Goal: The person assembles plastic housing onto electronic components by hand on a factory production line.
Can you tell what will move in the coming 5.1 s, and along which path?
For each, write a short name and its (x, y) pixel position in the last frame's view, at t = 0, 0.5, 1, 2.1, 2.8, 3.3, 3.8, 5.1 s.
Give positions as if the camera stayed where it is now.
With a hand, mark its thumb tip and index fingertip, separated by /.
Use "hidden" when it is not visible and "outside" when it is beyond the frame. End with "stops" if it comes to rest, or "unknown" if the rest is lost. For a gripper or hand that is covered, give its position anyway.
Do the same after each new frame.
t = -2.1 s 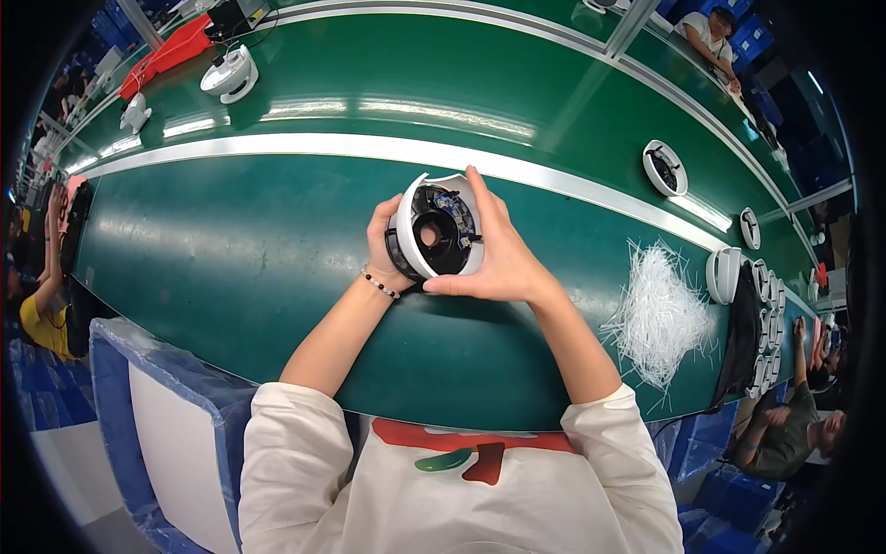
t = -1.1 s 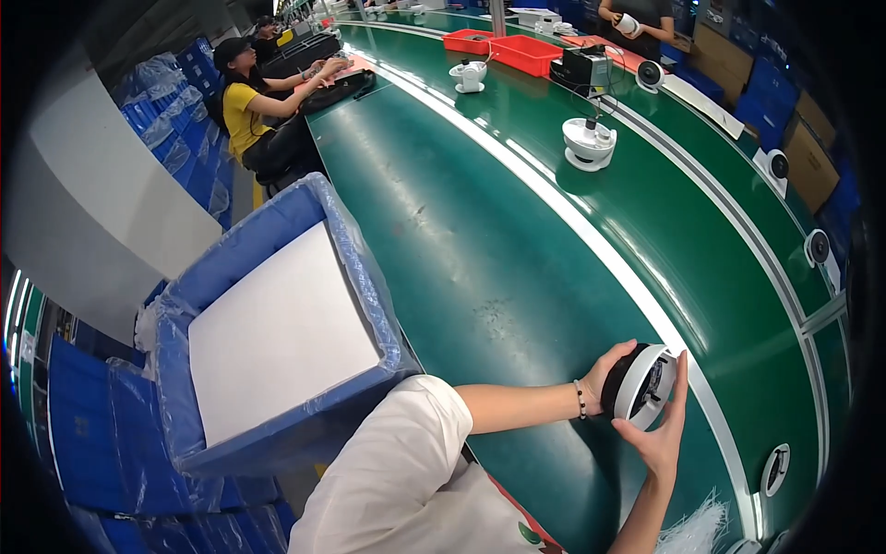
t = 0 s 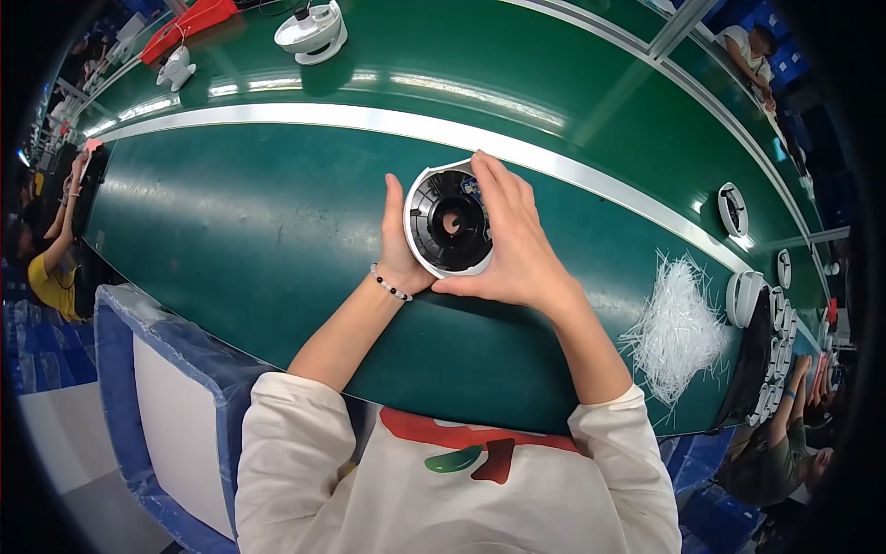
white plastic housing ring: (448, 219) (533, 207) (554, 108) (709, 179) stops
black disc with circuit board: (450, 222) (532, 206) (551, 109) (709, 179) stops
large white sheet: (180, 429) (180, 429) (180, 429) (191, 429) (175, 444) (109, 224) (281, 208) (258, 202)
left hand: (385, 171)/(468, 171) (521, 182)/(537, 144) (561, 90)/(525, 83) (269, 359)/(256, 349) (187, 400)/(192, 408) (255, 315)/(236, 314) (313, 308)/(299, 302) (209, 219)/(192, 177)
right hand: (448, 280)/(485, 155) (506, 248)/(592, 179) (529, 252)/(586, 204) (548, 229)/(570, 203) (547, 247)/(558, 215) (417, 299)/(411, 189) (347, 269)/(332, 244) (751, 278)/(755, 289)

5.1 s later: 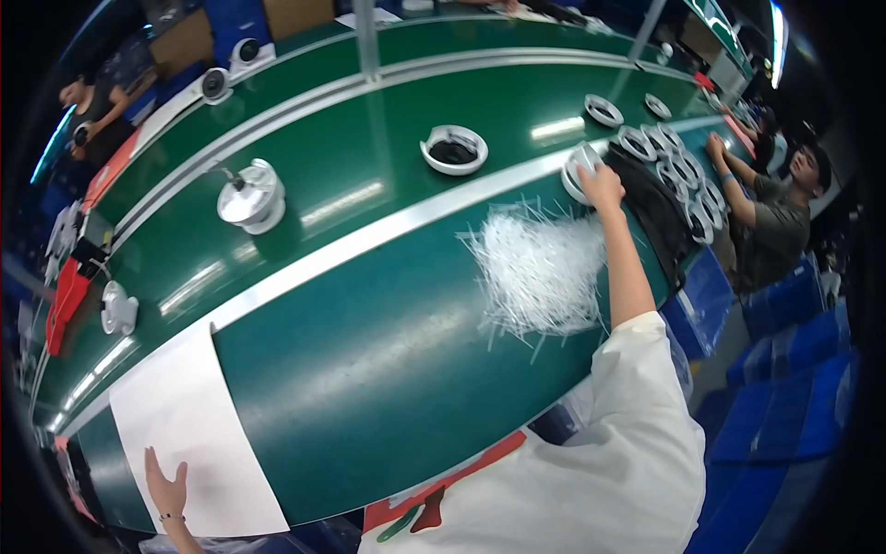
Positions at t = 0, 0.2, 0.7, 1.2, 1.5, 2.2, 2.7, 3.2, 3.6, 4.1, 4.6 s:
white plastic housing ring: (584, 172) (578, 165) (336, 353) (273, 425) (258, 420) (199, 411) (208, 400) (197, 409) (184, 394) (215, 425) (232, 439)
black disc with circuit board: (298, 552) (298, 552) (298, 552) (278, 544) outside (225, 391) (255, 389) (268, 386) (259, 391) (279, 412) (282, 421)
left hand: (178, 472)/(146, 449) (151, 493)/(141, 492) outside outside outside (217, 410)/(207, 401) (213, 395)/(231, 367) (224, 395)/(240, 368) (217, 405)/(235, 370) (230, 422)/(250, 384) (237, 436)/(252, 399)
right hand: (578, 166)/(593, 167) (567, 164)/(577, 165) (402, 335)/(403, 331) (355, 382)/(271, 339) (340, 381)/(261, 341) (241, 411)/(228, 327) (263, 420)/(231, 339) (287, 395)/(209, 366) (256, 390)/(233, 310) (287, 449)/(242, 356) (296, 462)/(239, 374)

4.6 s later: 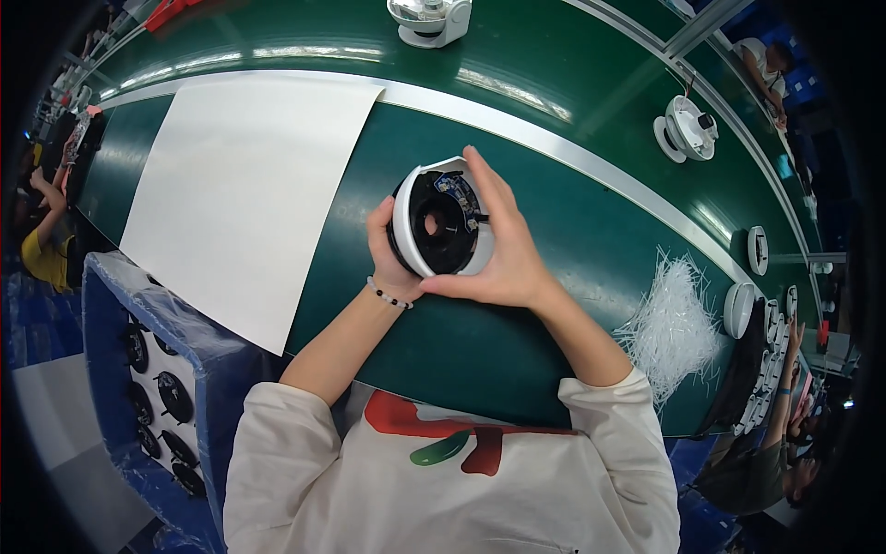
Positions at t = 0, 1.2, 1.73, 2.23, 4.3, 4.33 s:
white plastic housing ring: (442, 220) (442, 235) (506, 193) (491, 149) (412, 30) (412, 30)
black disc with circuit board: (435, 223) (457, 240) (525, 199) (496, 156) (411, 31) (411, 31)
white plastic housing ring: (742, 310) (742, 310) (742, 310) (742, 310) (482, 283) (482, 283)
left hand: (379, 193)/(438, 179) (404, 178)/(461, 188) (478, 150)/(522, 153) (471, 102)/(499, 111) (162, 302)/(153, 313) (163, 303)/(154, 312)
right hand: (432, 284)/(471, 152) (443, 314)/(466, 180) (477, 245)/(581, 170) (503, 258)/(589, 199) (487, 339)/(463, 216) (489, 343)/(462, 223)

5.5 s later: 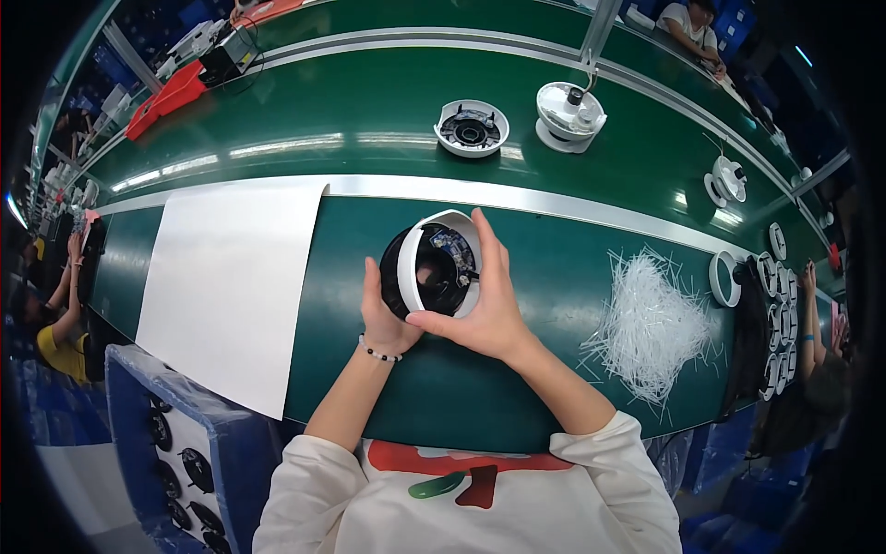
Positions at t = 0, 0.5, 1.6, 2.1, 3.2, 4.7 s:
white plastic housing ring: (440, 266) (423, 248) (396, 222) (364, 127) (486, 111) (486, 111)
black disc with circuit board: (426, 273) (418, 265) (421, 243) (360, 128) (536, 124) (536, 124)
white plastic housing ring: (725, 278) (725, 278) (725, 278) (673, 252) (259, 320) (401, 155)
black disc with circuit board: (195, 393) (195, 393) (195, 393) (195, 393) (195, 393) (372, 150)
left hand: (364, 254)/(420, 233) (369, 239)/(416, 224) (385, 219)/(417, 190) (346, 122)/(358, 118) (122, 351)/(116, 350) (333, 169)/(314, 130)
right hand: (416, 318)/(484, 212) (414, 310)/(479, 189) (390, 277)/(440, 184) (662, 253)/(683, 246) (249, 349)/(237, 340) (340, 175)/(400, 126)

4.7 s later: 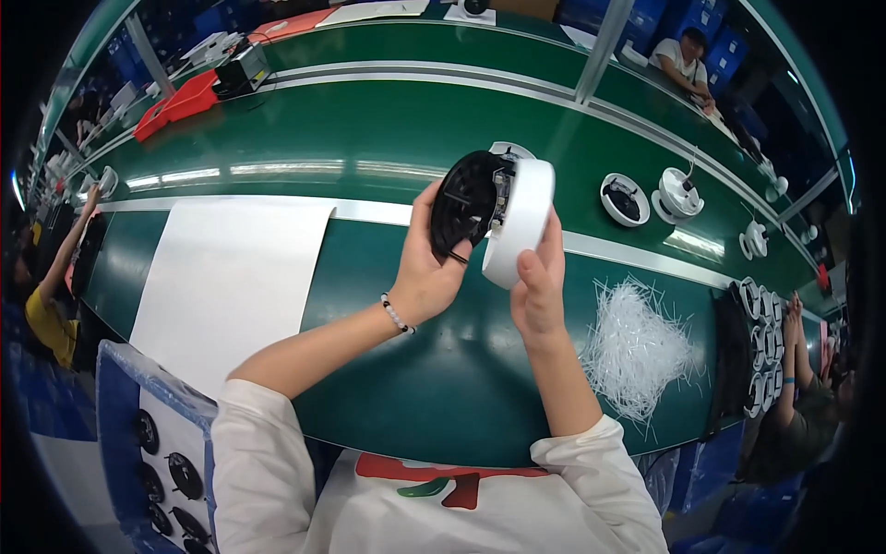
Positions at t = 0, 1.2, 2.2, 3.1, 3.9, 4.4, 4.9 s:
white plastic housing ring: (519, 222) (430, 285) (420, 281) (502, 156) stops
black disc with circuit board: (468, 205) (430, 286) (422, 283) (502, 158) stops
left hand: (463, 234)/(437, 180) (388, 255)/(425, 246) (382, 254)/(412, 236) (419, 140)/(405, 129) (223, 256)/(221, 230) (467, 390)/(495, 390) (498, 439)/(521, 437)
right hand: (513, 258)/(534, 193) (428, 328)/(428, 229) (401, 312)/(434, 224) (461, 332)/(482, 281) (453, 354)/(487, 314) (680, 549)/(687, 549) (556, 396)/(561, 383)

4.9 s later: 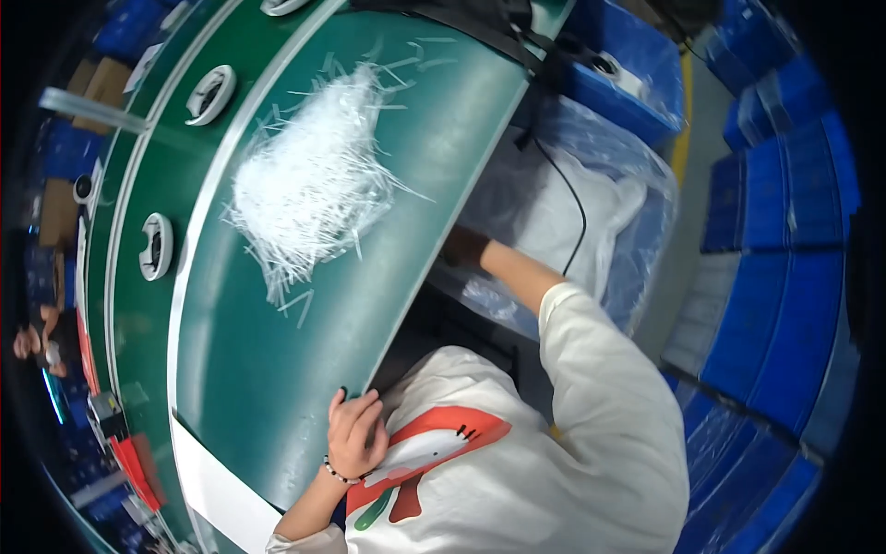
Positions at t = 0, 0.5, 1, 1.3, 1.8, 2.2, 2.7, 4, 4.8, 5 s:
stack of white housing rings: hidden hidden (487, 276) (268, 232) (243, 37) (209, 100) stops
stack of white housing rings: hidden hidden hidden hidden hidden hidden hidden hidden (479, 289) (439, 339)
left hand: (375, 424)/(378, 406) (374, 436)/(380, 423) (365, 432)/(369, 419) (357, 424)/(359, 410) (361, 420)/(362, 406) (345, 421)/(351, 410) (289, 453)/(292, 446) (281, 453)/(288, 448) (297, 457)/(302, 449) (282, 358)/(270, 313)
right hand: (439, 252)/(427, 239) (437, 280)/(424, 264) (507, 302)/(499, 271) (482, 186)/(461, 136) (345, 11)/(338, 12) (364, 8)/outside (422, 283)/(420, 282) (406, 241)/(417, 231) (478, 331)/(460, 299) (500, 414)/(454, 385)

